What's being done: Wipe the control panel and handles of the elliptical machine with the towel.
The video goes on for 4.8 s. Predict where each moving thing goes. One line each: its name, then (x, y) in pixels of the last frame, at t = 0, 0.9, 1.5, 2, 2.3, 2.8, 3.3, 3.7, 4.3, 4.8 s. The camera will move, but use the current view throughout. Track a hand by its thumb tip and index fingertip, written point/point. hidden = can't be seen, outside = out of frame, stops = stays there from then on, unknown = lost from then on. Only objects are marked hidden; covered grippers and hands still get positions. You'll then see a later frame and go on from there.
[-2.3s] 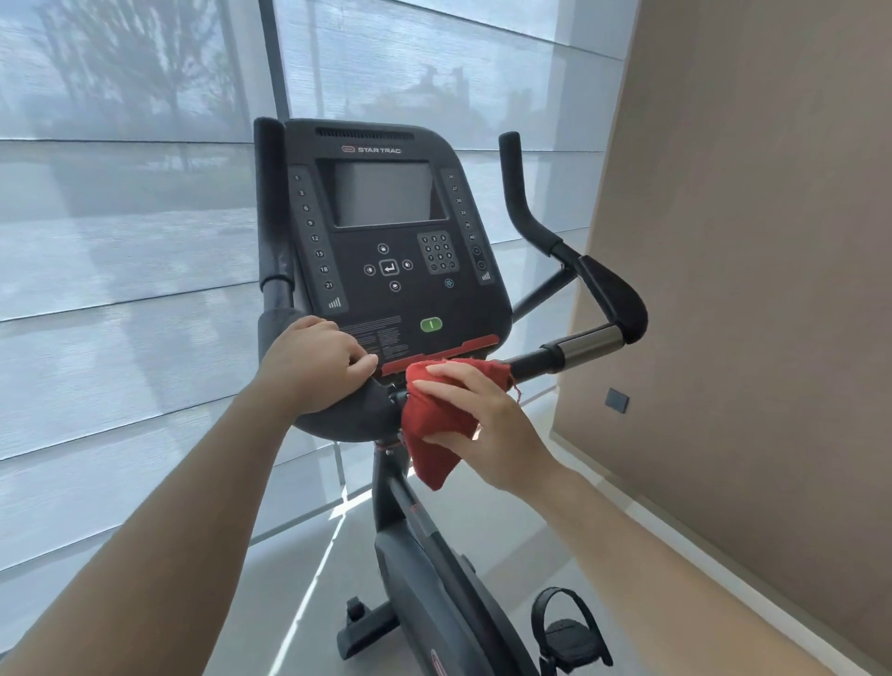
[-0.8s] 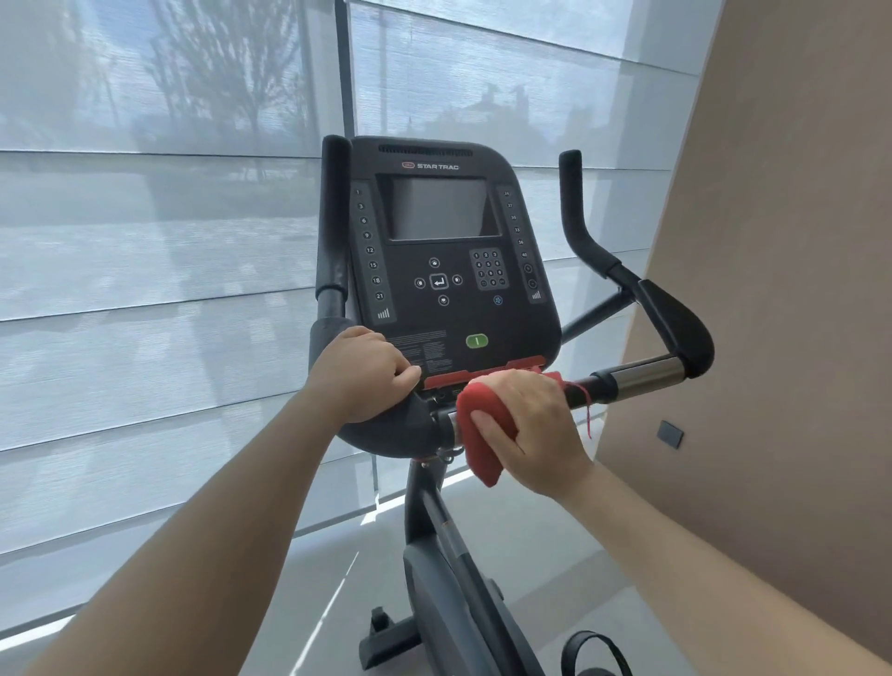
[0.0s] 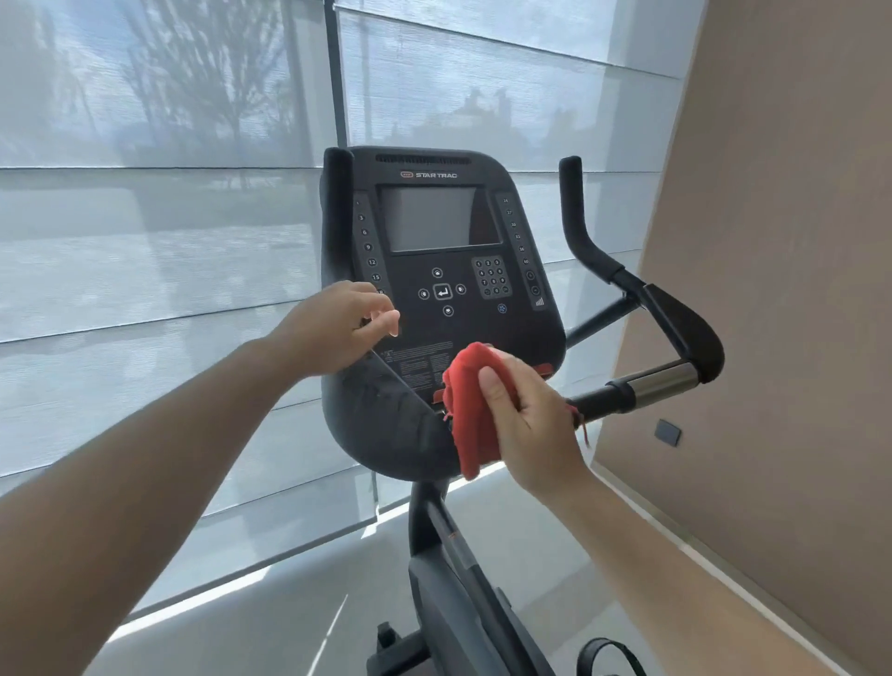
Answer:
red towel: (477, 404) (390, 430) (388, 433) (407, 424) (414, 415) (406, 424) (387, 453) (381, 444) (346, 370) (347, 359)
left hand: (398, 309)/(397, 329) (391, 328)/(358, 360) (394, 327)/(373, 359) (387, 326)/(364, 356) (388, 329)/(383, 351) (381, 329)/(383, 351) (384, 326)/(373, 356) (379, 311)/(381, 342) (348, 289)/(353, 321) (359, 292)/(365, 320)
right hand: (484, 365)/(467, 356) (376, 401)/(402, 385) (368, 406)/(403, 379) (392, 384)/(421, 381) (405, 375)/(423, 374) (394, 392)/(417, 377) (385, 429)/(406, 384) (363, 414)/(418, 386) (336, 330)/(377, 323) (338, 308)/(381, 314)

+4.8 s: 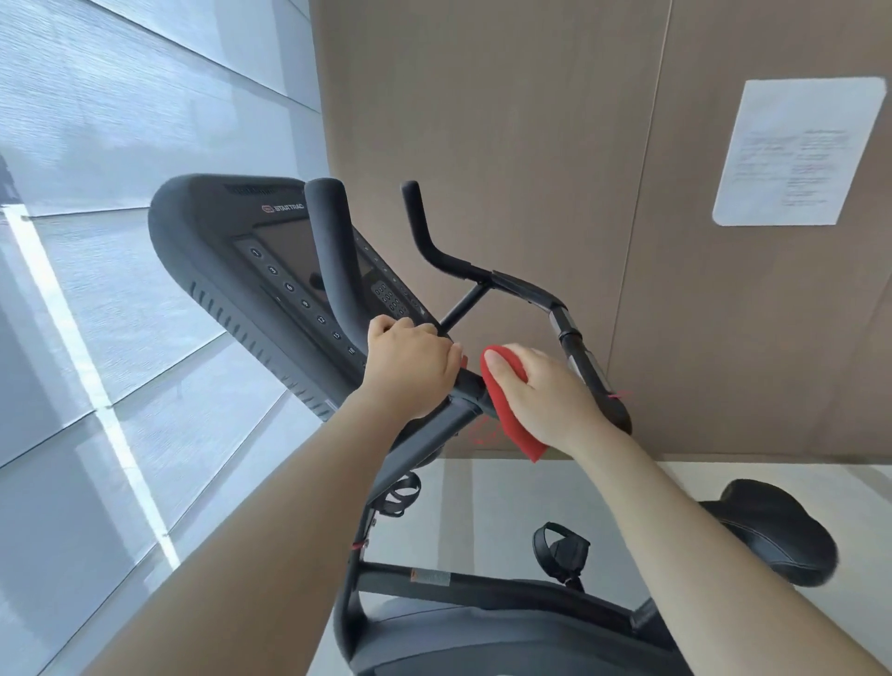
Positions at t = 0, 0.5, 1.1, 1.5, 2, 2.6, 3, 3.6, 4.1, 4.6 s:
red towel: (511, 397) (562, 401) (545, 417) (538, 427) (564, 438) (585, 447) (655, 426) (587, 443) (627, 441) (593, 452)
right hand: (491, 351)/(491, 345) (559, 356)/(557, 350) (541, 388)/(545, 355) (527, 431)/(531, 372) (544, 436)/(552, 383) (572, 453)/(573, 398) (656, 408)/(661, 372) (580, 414)/(577, 387) (632, 409)/(622, 396) (600, 424)/(615, 404)

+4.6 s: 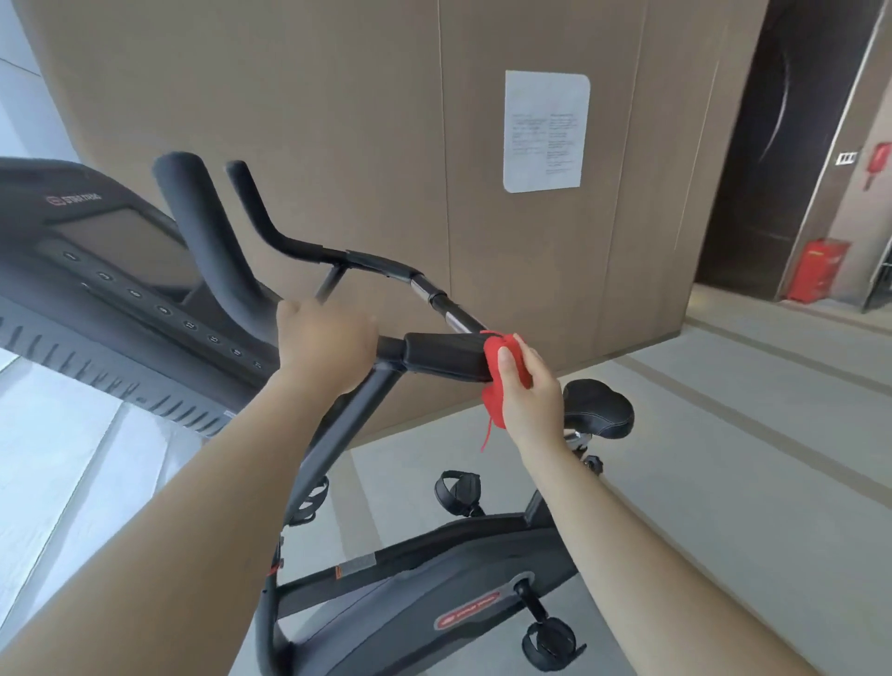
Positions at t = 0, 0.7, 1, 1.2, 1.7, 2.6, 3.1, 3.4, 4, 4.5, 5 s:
red towel: (502, 375) (474, 396) (509, 405) (483, 384) (488, 407) (533, 336) (550, 381) (550, 385) (538, 340) (500, 346) (517, 359)
left hand: (367, 310)/(350, 336) (368, 308)/(351, 337) (372, 310)/(354, 335) (371, 308)/(353, 335) (370, 309)/(352, 336) (371, 314)/(340, 346) (360, 310)/(346, 342) (361, 308)/(345, 346) (361, 312)/(349, 345) (366, 303)/(363, 315) (533, 343)/(515, 330)
right hand: (504, 350)/(507, 334) (478, 373)/(498, 355) (510, 386)/(530, 367) (470, 375)/(490, 347) (493, 384)/(505, 357) (533, 318)/(525, 296) (555, 356)/(549, 342) (550, 363)/(545, 340) (539, 326)/(535, 301) (516, 352)/(493, 323) (555, 316)/(540, 309)

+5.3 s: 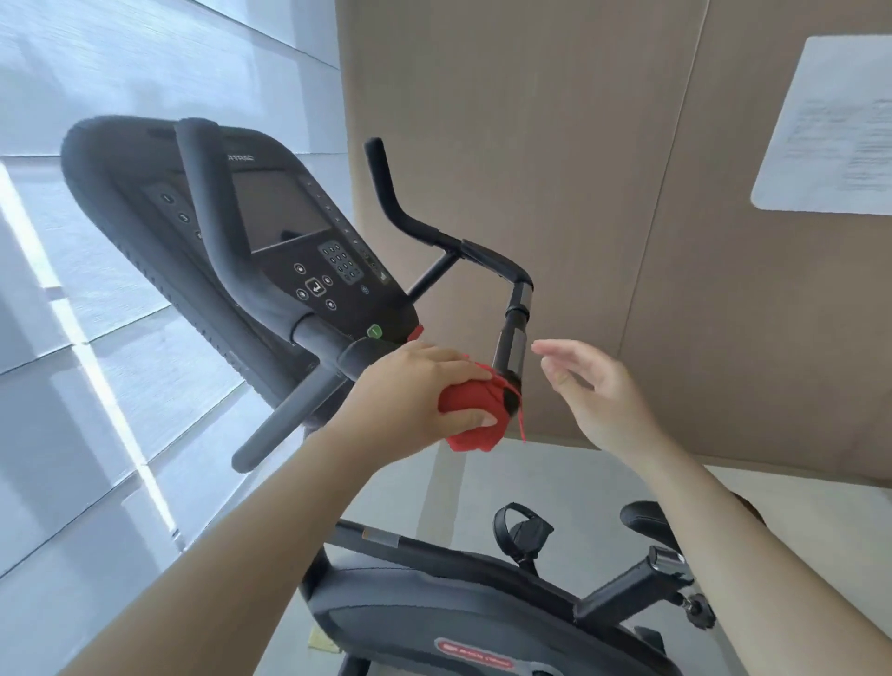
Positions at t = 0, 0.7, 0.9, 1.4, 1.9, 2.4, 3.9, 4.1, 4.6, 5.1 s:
red towel: (475, 408) (405, 469) (375, 491) (452, 429) (465, 439) (470, 445) (333, 352) (329, 346) (345, 364) (321, 329)
left hand: (498, 414)/(495, 374) (408, 457)/(400, 424) (357, 458)/(359, 440) (442, 406)/(378, 387) (459, 421)/(391, 403) (464, 422)/(409, 408) (343, 334)/(351, 311) (340, 321)/(341, 299) (358, 339)/(358, 317) (337, 302)/(343, 276)
right hand: (542, 360)/(528, 348) (490, 377)/(462, 366) (481, 365)/(451, 357) (513, 363)/(479, 347) (510, 359)/(477, 355) (513, 347)/(480, 340) (398, 338)/(390, 339) (397, 340)/(393, 344) stops

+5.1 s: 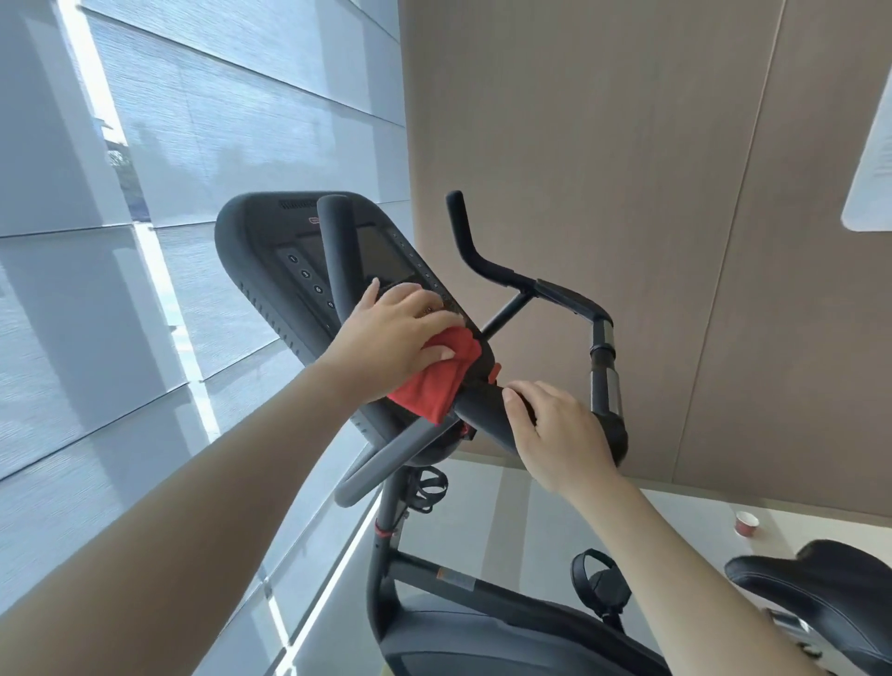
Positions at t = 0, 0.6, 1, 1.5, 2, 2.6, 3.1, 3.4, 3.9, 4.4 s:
red towel: (438, 374) (414, 364) (435, 379) (436, 387) (399, 365) (375, 357) (372, 351) (366, 355) (359, 334) (344, 317)
left hand: (456, 349)/(454, 324) (418, 339)/(421, 323) (441, 351)/(449, 341) (447, 360)/(458, 349) (402, 348)/(410, 336) (358, 373)/(357, 314) (347, 347)/(359, 305) (344, 337)/(356, 303) (298, 275)/(307, 273) (308, 281)/(315, 285)
right hand: (510, 390)/(504, 389) (507, 386)/(501, 389) (511, 387)/(504, 391) (513, 389)/(504, 391) (439, 349)/(437, 359) (413, 336)/(412, 327) (397, 341)/(395, 317) (353, 339)/(376, 303) (351, 325)/(368, 288) (347, 302)/(351, 284)

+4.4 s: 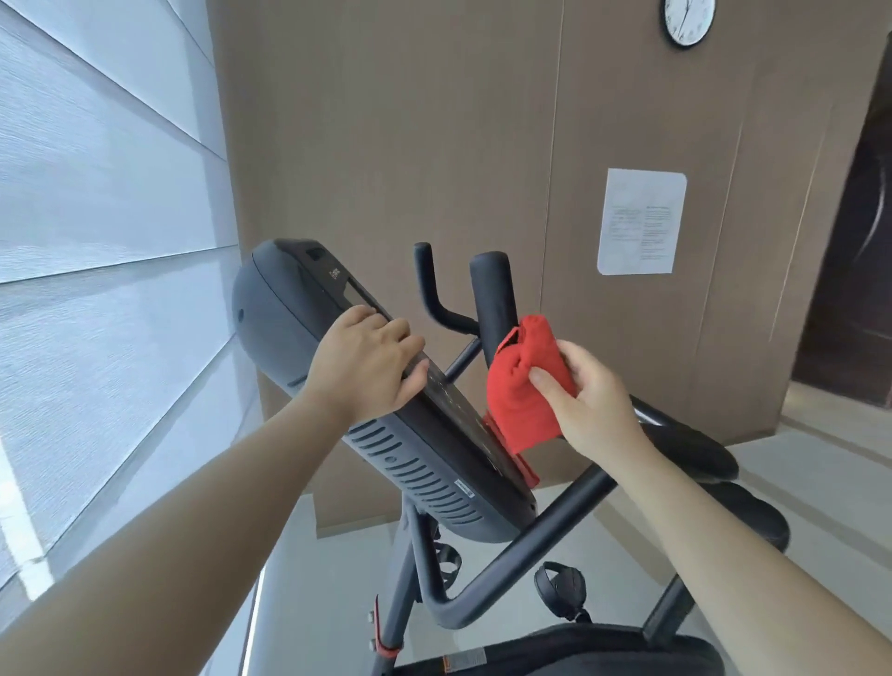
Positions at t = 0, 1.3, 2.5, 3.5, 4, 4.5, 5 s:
red towel: (525, 387) (518, 368) (574, 424) (581, 434) (576, 441) (534, 434) (470, 289)
left hand: (424, 352)/(398, 357) (424, 350)/(397, 358) (419, 343)/(392, 363) (418, 343)/(391, 364) (419, 345)/(390, 368) (417, 350)/(390, 375) (410, 369)/(380, 384)
right hand: (528, 369)/(528, 349) (518, 343)/(515, 309) (558, 417)/(555, 376) (573, 417)/(565, 386) (566, 437)/(577, 389) (525, 413)/(541, 374) (452, 260)/(484, 214)

